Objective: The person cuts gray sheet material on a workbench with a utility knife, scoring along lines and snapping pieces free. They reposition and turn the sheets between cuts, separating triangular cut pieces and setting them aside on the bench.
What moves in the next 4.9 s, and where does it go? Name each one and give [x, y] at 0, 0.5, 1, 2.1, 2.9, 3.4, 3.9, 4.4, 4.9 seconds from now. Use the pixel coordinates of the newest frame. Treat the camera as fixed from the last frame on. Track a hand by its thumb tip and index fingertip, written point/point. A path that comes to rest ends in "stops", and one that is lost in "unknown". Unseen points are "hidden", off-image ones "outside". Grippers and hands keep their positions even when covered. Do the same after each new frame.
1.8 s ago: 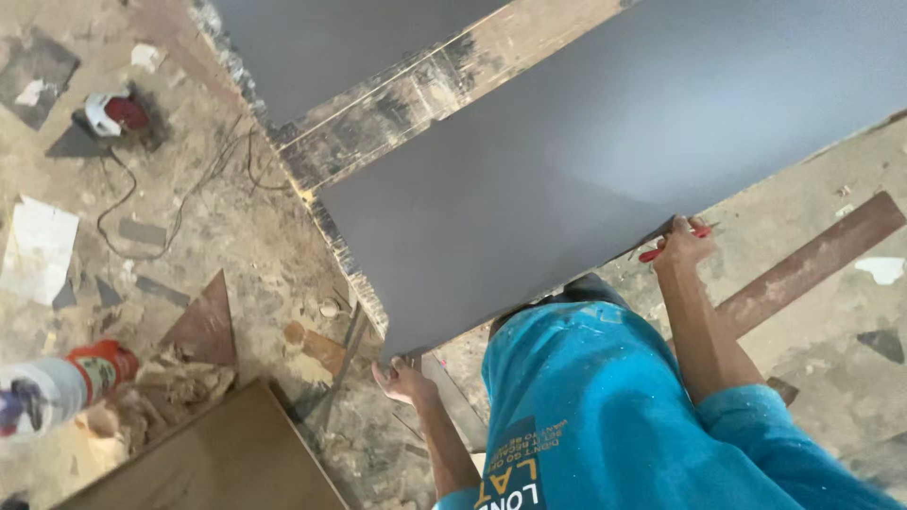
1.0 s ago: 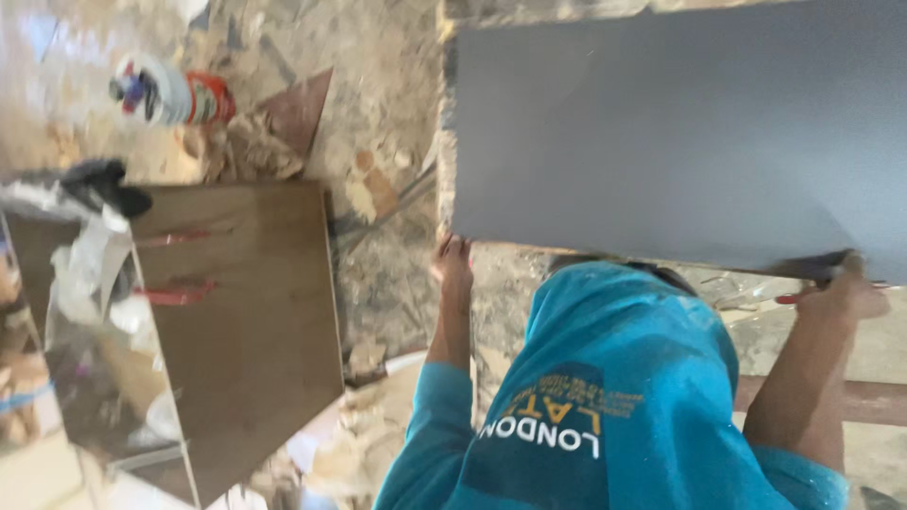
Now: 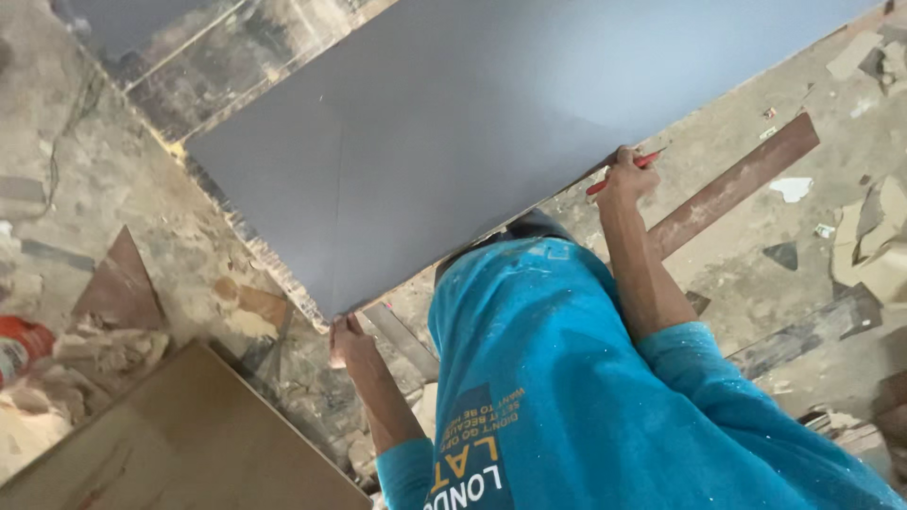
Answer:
red utility knife: [624, 173] [615, 173] [612, 178] [604, 182] [613, 176] stops
long gray laminate sheet: [553, 92] [564, 78] [528, 81] [568, 77] [497, 84] stops
angular gray laminate piece: [425, 191] [424, 193] [424, 180] [428, 170] [423, 180] [429, 181] [426, 181] [416, 176] [425, 183]
left hand: [337, 315]/[335, 318] [324, 310]/[313, 313] [326, 307]/[314, 311] [322, 313]/[314, 317] [325, 305]/[324, 305] [329, 306]/[329, 309] [323, 317]/[324, 320] [402, 123]/[357, 101] [417, 166]/[360, 124]
right hand: [628, 140]/[631, 148] [608, 140]/[621, 141] [609, 144]/[617, 147] [607, 146]/[614, 150] [610, 148]/[610, 150] [613, 151]/[613, 154] [610, 151]/[612, 155] [603, 147]/[608, 151] [613, 152]/[613, 154]

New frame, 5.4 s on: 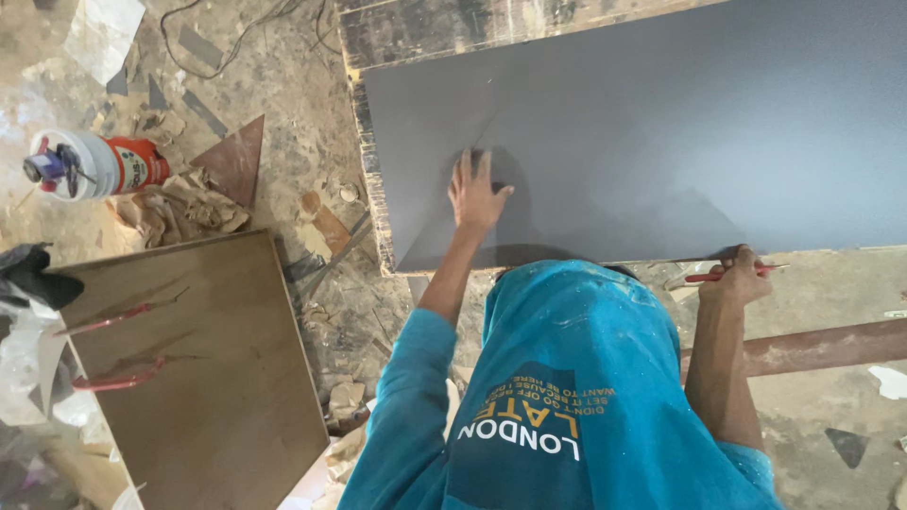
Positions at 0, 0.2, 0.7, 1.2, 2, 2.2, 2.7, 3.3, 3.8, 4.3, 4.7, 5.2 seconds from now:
red utility knife: [731, 273] [736, 275] [752, 270] [750, 277] [757, 276] [753, 279] [744, 289] [743, 289] [735, 290] [726, 288] [733, 281] [738, 280]
angular gray laminate piece: [546, 184] [557, 184] [559, 194] [556, 185] [557, 196] [558, 202] [544, 196] [552, 199] [550, 203] [541, 210] [542, 191] [548, 192]
left hand: [512, 190]/[486, 149] [389, 260]/[384, 259] [396, 260]/[404, 262] [395, 266]/[398, 267] [404, 262]/[406, 264] [414, 273]/[414, 276] [404, 273]/[401, 277] [404, 270]/[401, 273] [402, 276]/[402, 276] [397, 270]/[396, 270] [399, 263]/[398, 267] [402, 262]/[398, 266]
right hand: [744, 247]/[750, 254] [750, 244]/[750, 250] [757, 240]/[756, 245] [765, 246]/[761, 252] [773, 240]/[766, 247] [765, 237]/[761, 242] [759, 254]/[760, 260] [756, 263]/[761, 265] [750, 259]/[752, 263] [737, 258]/[745, 263] [742, 254]/[748, 254] [745, 254]/[752, 256]

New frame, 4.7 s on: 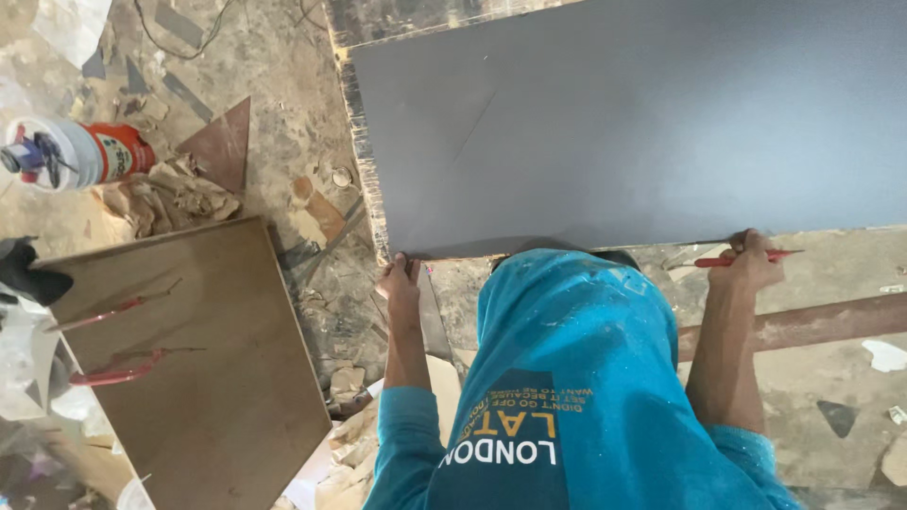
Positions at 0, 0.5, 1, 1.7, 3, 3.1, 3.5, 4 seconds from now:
red utility knife: [741, 259] [747, 258] [747, 258] [748, 259] [739, 255] [736, 256] [717, 262] [720, 284]
angular gray laminate piece: [546, 170] [551, 171] [551, 172] [550, 174] [545, 174] [543, 172] [543, 172] [547, 198]
left hand: [399, 248]/[397, 252] [402, 247]/[398, 251] [400, 251]/[399, 253] [402, 252]/[402, 253] [433, 213]/[409, 204] [492, 177]/[455, 153] [586, 115]/[543, 51] [589, 138]/[549, 84]
right hand: [751, 231]/[758, 231] [754, 231]/[762, 233] [752, 233]/[757, 235] [755, 233]/[758, 236] [746, 227]/[756, 230] [744, 227]/[757, 233] [723, 234]/[731, 240] [726, 263]/[737, 267]

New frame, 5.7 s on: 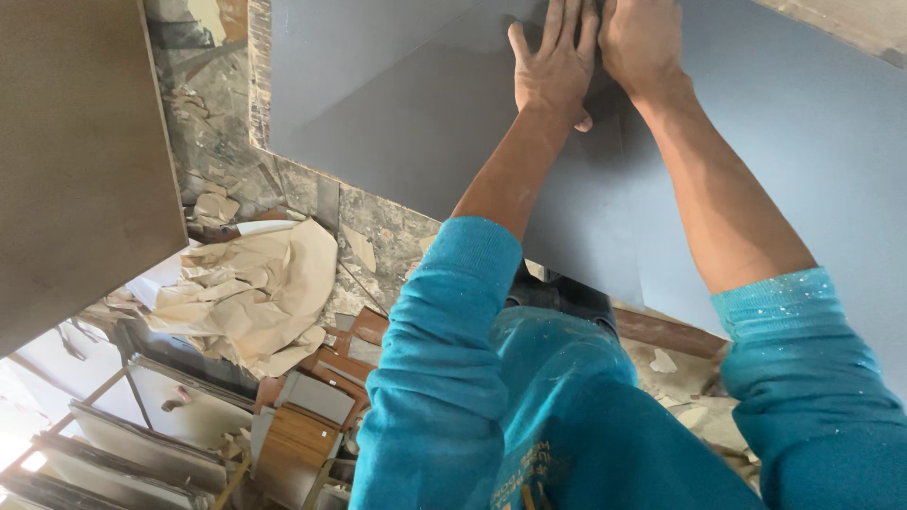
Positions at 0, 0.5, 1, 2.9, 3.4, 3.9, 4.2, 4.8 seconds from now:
red utility knife: hidden hidden hidden hidden [643, 344] [630, 251] [645, 251] [614, 245]
long gray laminate sheet: [765, 170] [765, 170] [765, 170] [765, 170] [765, 170] [765, 170] [551, 154] [604, 146]
angular gray laminate piece: [461, 135] [460, 135] [456, 140] [510, 211] [481, 205] [505, 118] [468, 75] [481, 63]
left hand: [579, 131]/[588, 5] [580, 134]/[592, 8] [579, 139]/[590, 19] [610, 259]/[602, 203] [595, 258]/[587, 207] [605, 234]/[603, 184] [349, 124]/[285, 114] [310, 102]/[278, 88]

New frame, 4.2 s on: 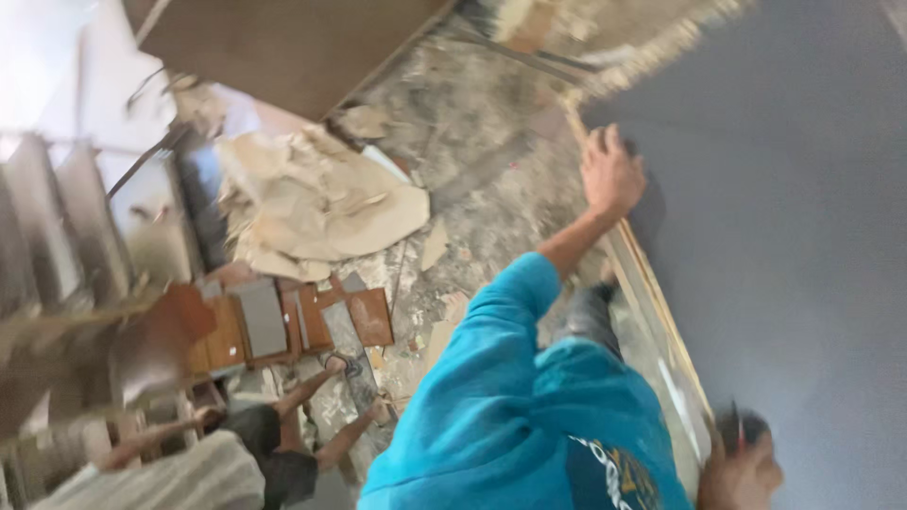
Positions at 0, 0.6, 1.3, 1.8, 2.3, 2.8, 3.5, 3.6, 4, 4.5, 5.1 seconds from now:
red utility knife: [740, 439] [715, 414] [687, 389] [704, 393] [707, 383] [737, 371] [621, 315] [613, 308] [600, 267] [572, 270] [574, 269]
long gray laminate sheet: [794, 297] [840, 326] [896, 477] [879, 478] [892, 475] [764, 433] stops
angular gray laminate piece: [758, 205] [756, 208] [748, 206] [819, 180] [892, 169] outside [764, 257] [757, 250] [741, 212] [695, 191] [674, 173]
left hand: [651, 160]/[622, 118] [619, 128]/[600, 103] [620, 52]/[609, 52] [752, 9]/[753, 0] [884, 9]/outside outside [780, 43]/[798, 18] [654, 45]/[665, 22] [552, 25]/[553, 21] [508, 32]/[515, 27] [512, 27]/[526, 20]
right hand: [713, 415]/[756, 418] [693, 407]/[732, 408] [677, 401]/[716, 390] [690, 397]/[721, 382] [694, 382]/[722, 375] [696, 351]/[760, 343] [651, 303]/[655, 308] [644, 301]/[643, 302] [621, 257]/[624, 263] [599, 268]/[595, 271] [598, 264]/[597, 269]

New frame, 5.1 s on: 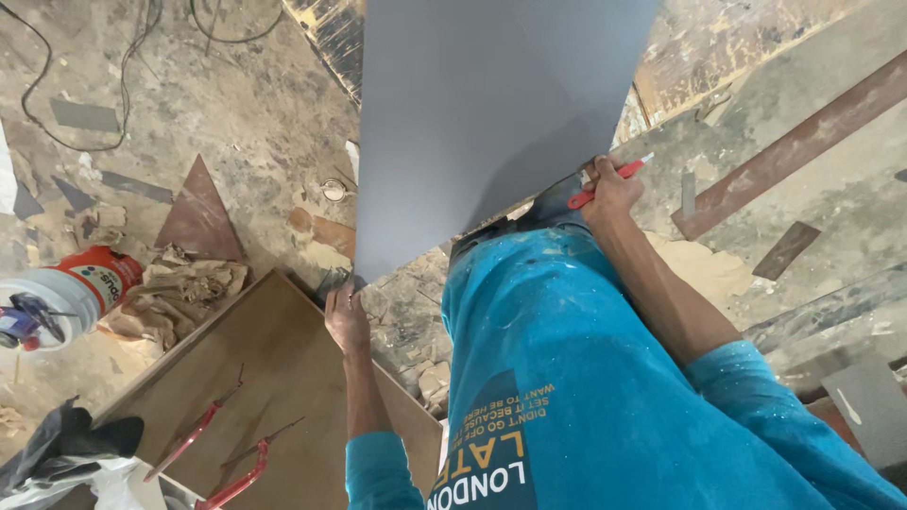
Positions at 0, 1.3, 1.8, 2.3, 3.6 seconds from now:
red utility knife: [607, 184] [632, 164] [616, 176] [610, 176] [604, 171]
angular gray laminate piece: [489, 99] [497, 132] [500, 114] [490, 119] [497, 76]
left hand: [359, 294]/[352, 283] [378, 285]/[365, 274] [370, 288]/[358, 275] [367, 289]/[357, 282] [362, 283]/[348, 270]
right hand: [598, 158]/[604, 159] [616, 142]/[630, 138] [604, 150]/[614, 153] [596, 150]/[607, 148] [587, 148]/[604, 144]

